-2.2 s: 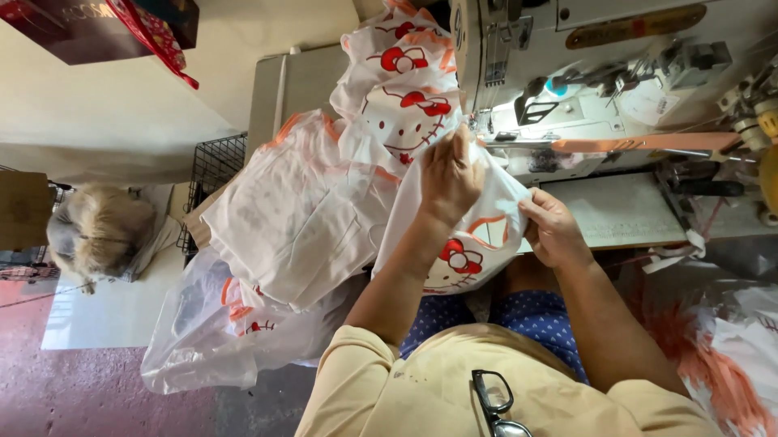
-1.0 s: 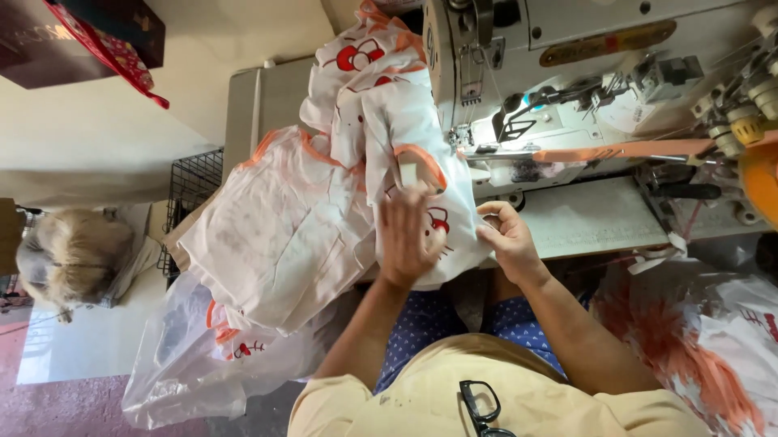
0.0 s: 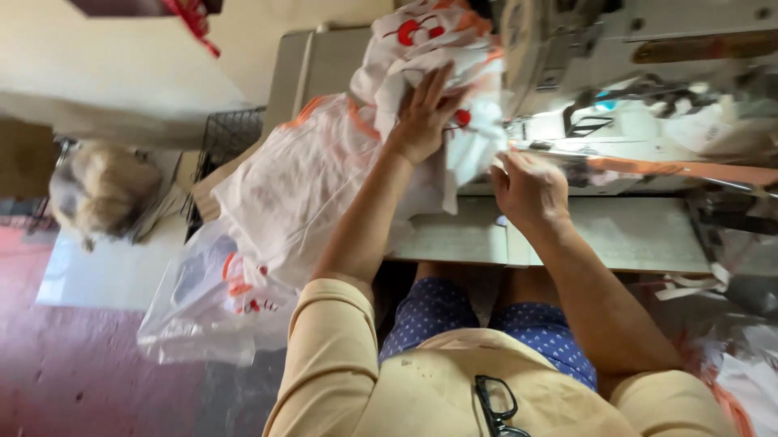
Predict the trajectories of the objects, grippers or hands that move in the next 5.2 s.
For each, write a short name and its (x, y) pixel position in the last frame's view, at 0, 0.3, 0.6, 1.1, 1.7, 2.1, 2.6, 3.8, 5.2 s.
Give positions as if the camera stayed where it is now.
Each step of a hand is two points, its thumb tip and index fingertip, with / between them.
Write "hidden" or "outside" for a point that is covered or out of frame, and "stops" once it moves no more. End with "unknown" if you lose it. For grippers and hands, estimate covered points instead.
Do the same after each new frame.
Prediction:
white Hello Kitty shirt with orange trim: (301, 188) (301, 188) (302, 193) (296, 190) (337, 223) (454, 255) (482, 232) (454, 189) (440, 110)
left hand: (443, 117)/(470, 89) (349, 202)/(348, 203) (352, 231)/(350, 224) (345, 229)/(343, 220) (385, 213)/(377, 204) (491, 190)/(493, 165) (481, 187)/(493, 168) (477, 231)/(460, 178) (337, 251)/(332, 231)
right hand: (498, 167)/(504, 167) (428, 149)/(434, 135) (378, 175)/(376, 178) (362, 198)/(352, 176) (448, 226)/(440, 215) (530, 247)/(526, 251) (538, 233)/(535, 232) (512, 233)/(515, 211) (413, 147)/(422, 155)

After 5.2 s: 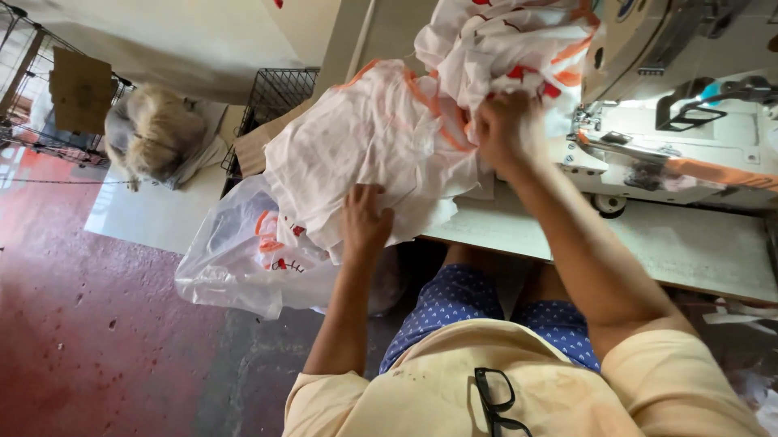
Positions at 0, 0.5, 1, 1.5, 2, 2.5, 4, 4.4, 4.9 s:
white Hello Kitty shirt with orange trim: (362, 152) (343, 160) (443, 197) (518, 219) (530, 211) (520, 169) (505, 82) (505, 103) (505, 103)
white Hello Kitty shirt with orange trim: hidden hidden (355, 164) (355, 164) (355, 164) (355, 164) (355, 164) (335, 161) (342, 149)
left hand: (384, 213)/(382, 193) (383, 222)/(381, 219) (536, 158)/(544, 147) (576, 167)/(573, 132) (500, 155)/(482, 144) (517, 72)/(508, 47) (409, 140)/(402, 140) (384, 185)/(385, 183) (323, 196)/(312, 187)
right hand: (478, 117)/(486, 127) (405, 165)/(399, 146) (542, 234)/(533, 202) (599, 231)/(590, 231) (582, 255)/(578, 264) (562, 202)/(555, 205) (490, 124)/(491, 100) (433, 132)/(422, 129) (415, 156)/(406, 129)

